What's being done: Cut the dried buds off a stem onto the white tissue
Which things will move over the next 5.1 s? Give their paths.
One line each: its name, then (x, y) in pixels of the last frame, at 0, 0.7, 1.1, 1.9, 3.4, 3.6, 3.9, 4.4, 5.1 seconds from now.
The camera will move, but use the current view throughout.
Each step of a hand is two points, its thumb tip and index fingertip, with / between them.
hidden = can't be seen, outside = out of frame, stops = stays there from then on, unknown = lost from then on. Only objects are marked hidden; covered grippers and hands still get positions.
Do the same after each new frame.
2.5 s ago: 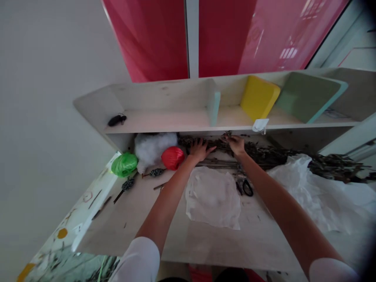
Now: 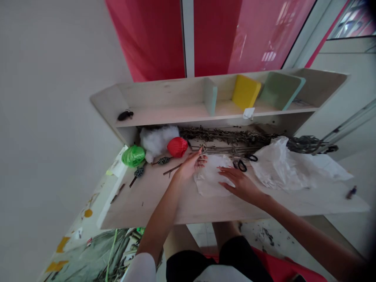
dried sprig with buds: (202, 150) (211, 153) (215, 158) (212, 160) (209, 157) stops
black-handled scissors: (239, 163) (239, 163) (239, 163) (239, 163) (239, 163) (239, 163) (239, 163) (246, 162) (250, 157)
small dry twig scrap: hidden hidden hidden hidden (236, 153) (248, 142) (302, 135) hidden hidden
left hand: (202, 151)/(204, 149) (211, 156)/(213, 159) (215, 158)/(215, 163) (213, 155)/(213, 164) (208, 153)/(208, 163) stops
right hand: (222, 183)/(218, 174) (222, 173)/(222, 172) (222, 163)/(220, 162) (223, 160)/(221, 152) (241, 159)/(237, 158) (251, 145)/(250, 144) (293, 136)/(297, 135) (247, 166)/(248, 160) (253, 157)/(250, 155)

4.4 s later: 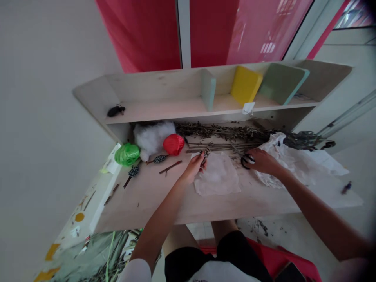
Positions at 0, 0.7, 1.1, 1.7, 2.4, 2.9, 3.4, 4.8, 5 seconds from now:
dried sprig with buds: (205, 157) (204, 155) (208, 155) (214, 162) (210, 163) (209, 165) stops
black-handled scissors: (245, 160) (249, 155) (250, 159) (229, 172) (225, 171) (228, 174) (225, 177) stops
left hand: (206, 151)/(205, 161) (204, 150)/(203, 160) (207, 153)/(206, 162) (214, 160)/(211, 168) (211, 161)/(209, 168) (209, 162)/(207, 169) (211, 164)/(208, 172) stops
right hand: (245, 163)/(246, 157) (252, 155)/(249, 152) (251, 164)/(242, 161) (228, 175)/(220, 181) (225, 170)/(217, 179) (224, 172)/(217, 182) (223, 174)/(213, 185) (221, 175)/(212, 187) (220, 175)/(212, 184)

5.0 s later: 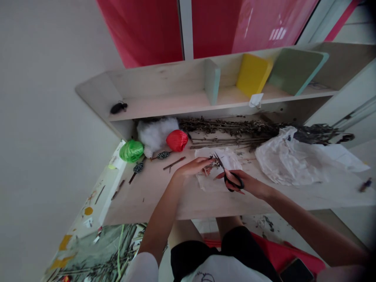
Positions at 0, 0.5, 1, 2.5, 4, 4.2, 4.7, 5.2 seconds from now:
right hand: (224, 171)/(216, 181) (226, 171)/(217, 181) (224, 175)/(215, 184) (226, 175)/(217, 187) (227, 173)/(219, 185) (227, 171)/(221, 183) (227, 173)/(224, 188) (227, 176)/(217, 189)

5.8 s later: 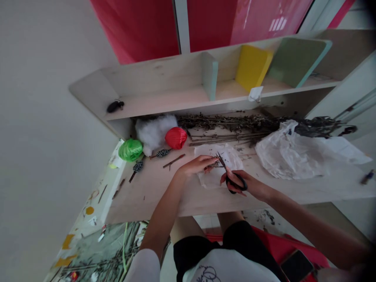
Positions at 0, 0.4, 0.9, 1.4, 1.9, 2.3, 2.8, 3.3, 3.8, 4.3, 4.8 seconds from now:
left hand: (220, 159)/(219, 166) (220, 160)/(219, 167) (215, 154)/(215, 159) (214, 151)/(213, 158) (213, 150)/(213, 157) (215, 152)/(214, 159) (213, 150)/(213, 158) (215, 151)/(213, 159) (214, 151)/(213, 160) (223, 157)/(221, 166) (221, 159)/(217, 166)

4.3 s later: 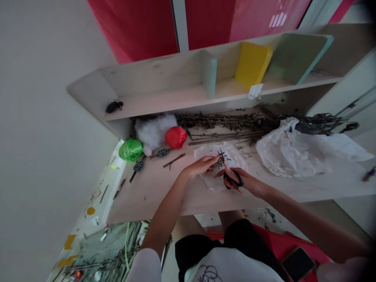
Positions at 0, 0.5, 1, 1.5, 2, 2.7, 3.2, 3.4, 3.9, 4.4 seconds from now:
right hand: (223, 167)/(217, 179) (224, 170)/(222, 184) (224, 172)/(222, 188) (227, 170)/(223, 186) (225, 173)/(219, 185) (226, 171)/(218, 183) (225, 172)/(218, 185) (226, 172)/(219, 186) (226, 172)/(218, 186) (226, 172)/(224, 186)

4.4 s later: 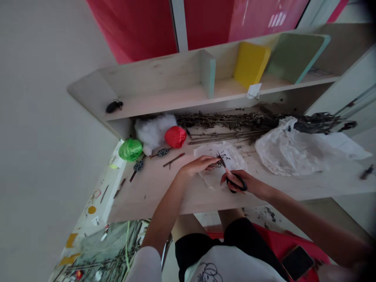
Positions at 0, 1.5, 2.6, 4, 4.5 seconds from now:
left hand: (221, 159)/(221, 165) (218, 157)/(219, 161) (220, 155)/(220, 161) (215, 151)/(214, 157) (217, 152)/(218, 159)
right hand: (225, 171)/(223, 185) (225, 169)/(223, 184) (225, 169)/(223, 183) (223, 174)/(216, 188) (219, 168)/(215, 181)

